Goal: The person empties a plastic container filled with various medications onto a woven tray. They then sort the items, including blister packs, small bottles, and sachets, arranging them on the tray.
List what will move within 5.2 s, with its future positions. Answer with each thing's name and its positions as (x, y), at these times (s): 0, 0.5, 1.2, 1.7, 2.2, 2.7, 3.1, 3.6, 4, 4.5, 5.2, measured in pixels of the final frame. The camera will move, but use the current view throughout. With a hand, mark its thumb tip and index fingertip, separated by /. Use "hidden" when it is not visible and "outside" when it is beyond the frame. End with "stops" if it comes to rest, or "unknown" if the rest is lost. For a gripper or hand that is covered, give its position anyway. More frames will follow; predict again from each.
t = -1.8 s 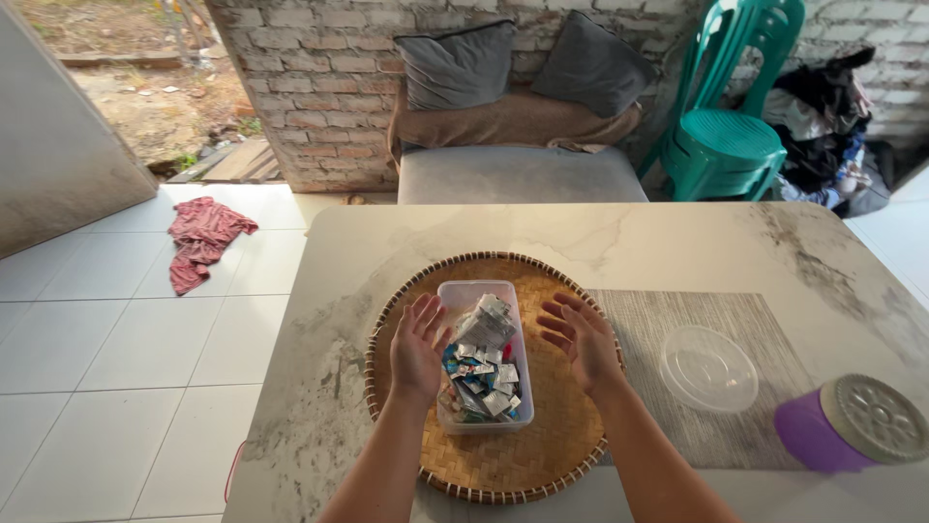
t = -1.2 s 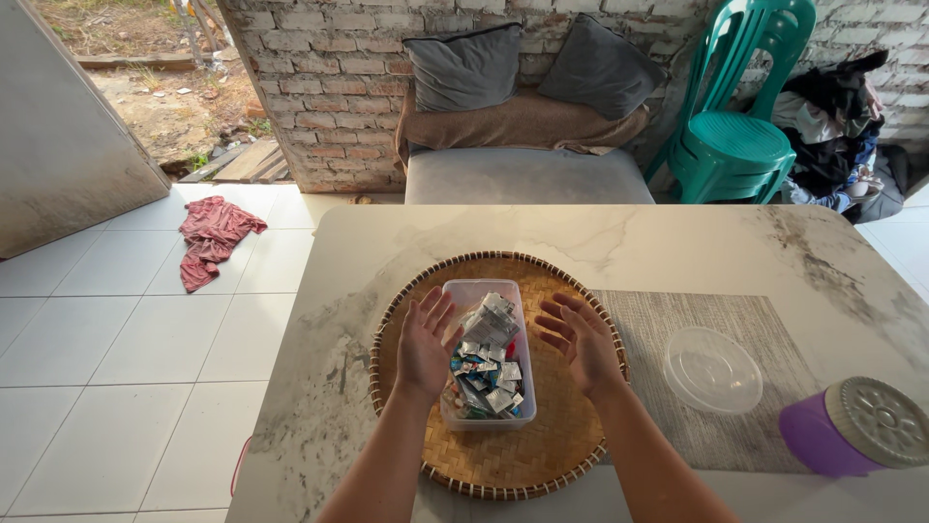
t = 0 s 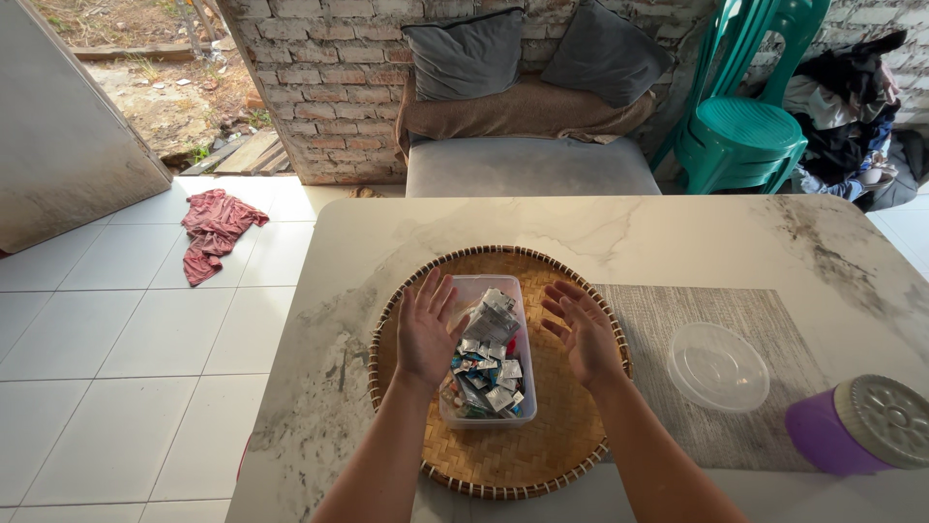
clear rectangular plastic container: (488, 352) (488, 352) (488, 352) (488, 352) (488, 352) (488, 340) (516, 324) (522, 321) (517, 311) (518, 311) (532, 300)
pile of medicine sachets, packs and bottles: (486, 372) (486, 372) (486, 372) (486, 372) (486, 372) (490, 354) (522, 343) (523, 356) (501, 384) stops
left hand: (407, 288)/(437, 268) (404, 287)/(434, 268) (407, 287)/(435, 270) (409, 288)/(437, 271) (477, 331)/(470, 307) (444, 353)/(450, 309) (474, 340)/(459, 303) (469, 333)/(469, 330) (437, 323)/(442, 327) (431, 316)/(438, 323) (425, 320)/(430, 326)
right hand: (565, 299)/(557, 285) (560, 296)/(553, 283) (561, 298)/(553, 283) (560, 299)/(552, 285) (505, 350)/(499, 312) (516, 335)/(536, 304) (542, 326)/(540, 277) (545, 327)/(533, 273) (539, 332)/(527, 277) (542, 335)/(529, 277) (553, 321)/(553, 260)

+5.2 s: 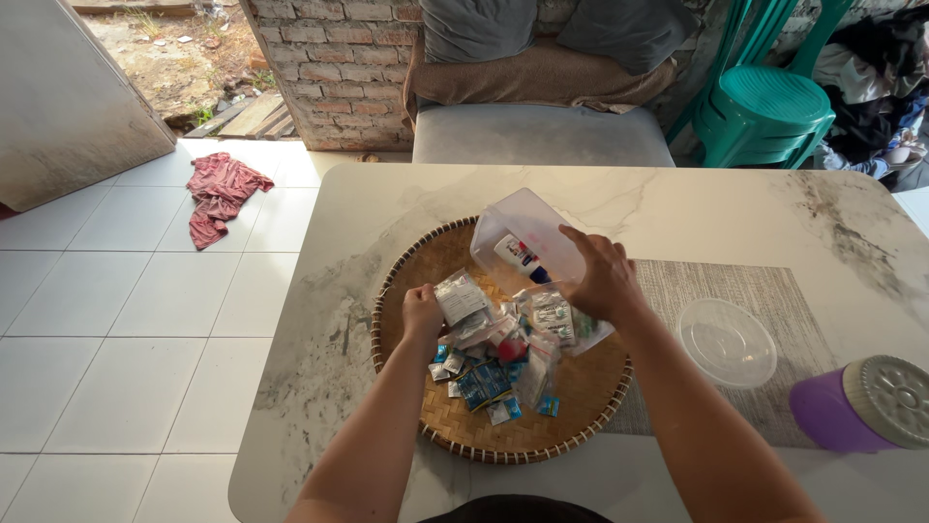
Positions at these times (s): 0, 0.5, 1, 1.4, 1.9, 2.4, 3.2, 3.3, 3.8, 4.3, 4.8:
clear rectangular plastic container: (540, 264) (547, 238) (553, 202) (564, 216) (535, 251) (496, 255) (398, 263) (370, 272) (317, 303) (335, 311) (331, 315)
left hand: (430, 284)/(434, 291) (444, 284)/(447, 285) (452, 298)/(436, 277) (455, 290)/(442, 271) (510, 268)/(499, 251) (449, 266)/(451, 243) (356, 290)/(354, 263) (330, 299)/(327, 272) (276, 326)/(281, 300) (296, 332)/(306, 306) (321, 293)/(309, 276)
right hand: (560, 288)/(563, 225) (570, 273)/(569, 208) (571, 260)/(577, 189) (582, 249)/(617, 192) (576, 252)/(562, 260) (557, 251)/(534, 258) (494, 263)/(491, 260) (484, 267)/(480, 262) (461, 267)/(455, 262) (464, 263)/(458, 257) (493, 262)/(488, 256)

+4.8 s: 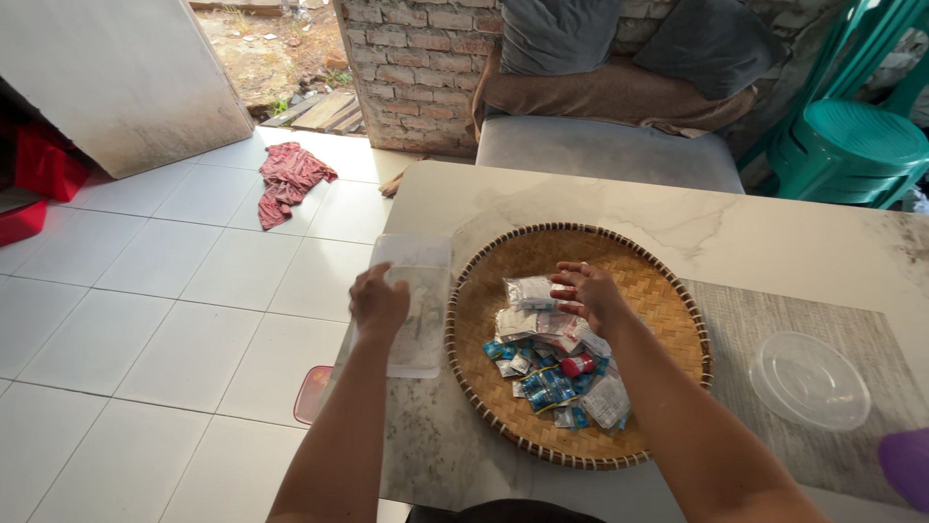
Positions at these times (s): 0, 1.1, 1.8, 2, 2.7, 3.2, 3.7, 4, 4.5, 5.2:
zip bag of silver blister packs: hidden (534, 298) (575, 264) (576, 263) (547, 258) (528, 268) (539, 256) (534, 256) (543, 257) (518, 249)
small zip bag with white label: hidden hidden (611, 333) (611, 333) (588, 327) (582, 285) (570, 277) (562, 271) (564, 271) (523, 255)
left hand: (399, 283)/(388, 266) (519, 302)/(515, 298) (556, 280)/(564, 284) (556, 274)/(565, 282) (539, 285)/(544, 243) (519, 302)/(534, 273) (543, 287)/(546, 274) (546, 279)/(546, 281) (558, 292)/(553, 293) (516, 251)/(505, 259)
right hand: (566, 272)/(559, 266) (591, 309)/(584, 302) (594, 279)/(589, 251) (598, 275)/(595, 244) (590, 349)/(596, 305) (585, 299)/(582, 282) (566, 288)/(566, 280) (574, 286)/(572, 274) (593, 266)/(593, 266) (537, 321)/(534, 318)

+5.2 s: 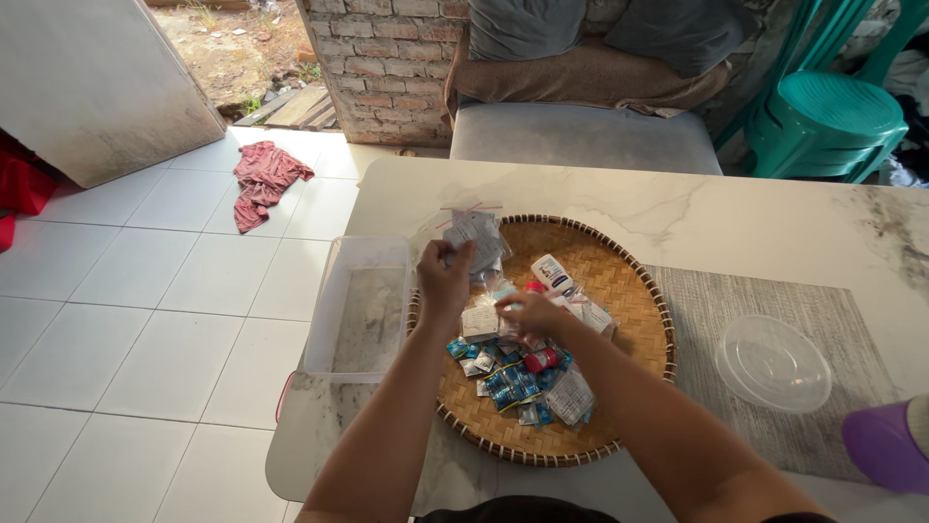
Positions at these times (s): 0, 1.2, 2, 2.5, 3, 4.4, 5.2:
zip bag of silver blister packs: (473, 241) (481, 254) (511, 254) (535, 256) (566, 253) (532, 249) (484, 237)
small zip bag with white label: (478, 247) (479, 257) (509, 256) (526, 257) (544, 252) (539, 250) (485, 250)
small zip bag of white pills: (480, 320) (519, 251) (525, 251) (546, 256) (641, 280) (619, 290) (619, 290)
left hand: (471, 244)/(461, 252) (472, 267)/(432, 241) (490, 267)/(501, 253) (509, 267)/(515, 253) (533, 262)/(535, 247) (513, 271)/(502, 245) (478, 254)/(467, 246)
right hand: (502, 312)/(501, 309) (535, 250)/(532, 243) (547, 250)/(543, 237) (565, 258)/(566, 236) (658, 268)/(659, 254) (552, 257)/(551, 260) (563, 274)/(563, 272)

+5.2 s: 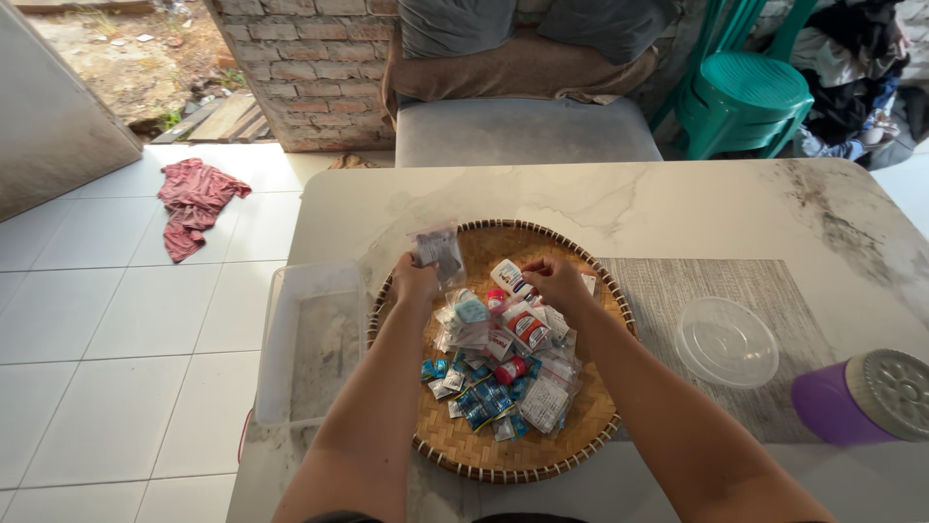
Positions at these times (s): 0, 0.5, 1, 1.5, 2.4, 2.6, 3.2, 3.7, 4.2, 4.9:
small zip bag of blue pills: (469, 308) (469, 308) (471, 306) (486, 314) (503, 262) (512, 265) (520, 254) (526, 255) (575, 263) hidden
clear zip bag with blister strip: (467, 334) (467, 334) (460, 349) (465, 354) (479, 317) (479, 319) (480, 342) (482, 342) (480, 305) (478, 285)
labelled zip bag of tablets: hidden hidden (466, 354) (471, 358) (481, 323) (481, 326) (485, 349) (487, 349) (485, 311) (515, 263)
left hand: (436, 266)/(424, 257) (484, 325)/(449, 300) (467, 313)/(466, 305) (471, 318)/(477, 304) (483, 267)/(482, 266) (481, 266)/(481, 267) (502, 288)/(497, 280) (506, 289)/(504, 283) (483, 269)/(489, 264) (468, 258)/(463, 251)
right hand: (524, 276)/(524, 274) (518, 297)/(518, 291) (483, 327)/(485, 313) (497, 309)/(494, 295) (505, 283)/(503, 278) (510, 284)/(504, 276) (534, 265)/(526, 269) (538, 266)/(534, 272) (580, 266)/(579, 273) (517, 266)/(516, 259)

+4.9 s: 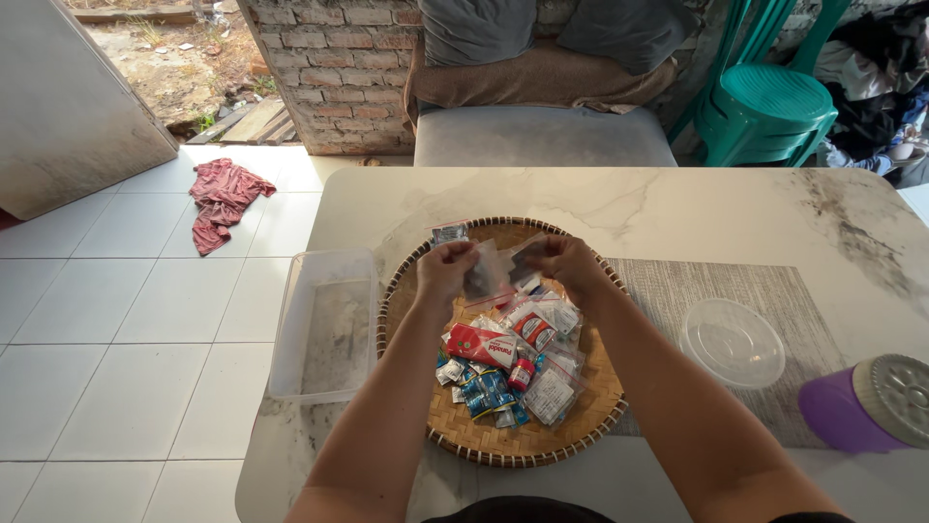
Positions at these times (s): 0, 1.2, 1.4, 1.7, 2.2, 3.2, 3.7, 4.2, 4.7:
clear zip bag with blister strip: (485, 276) (498, 245) (497, 247) (496, 249) (497, 251) (483, 264) (483, 260) (489, 257) (470, 281)
labelled zip bag of tablets: (523, 259) (507, 242) (506, 245) (505, 248) (505, 250) (518, 252) (521, 254) (514, 251) (529, 258)
left hand: (477, 252)/(473, 245) (488, 273)/(471, 226) (488, 275)/(459, 227) (480, 278)/(451, 231) (481, 279)/(453, 234) (490, 271)/(491, 265) (479, 263)/(485, 258) (483, 260)/(491, 255) (479, 272)/(486, 279)

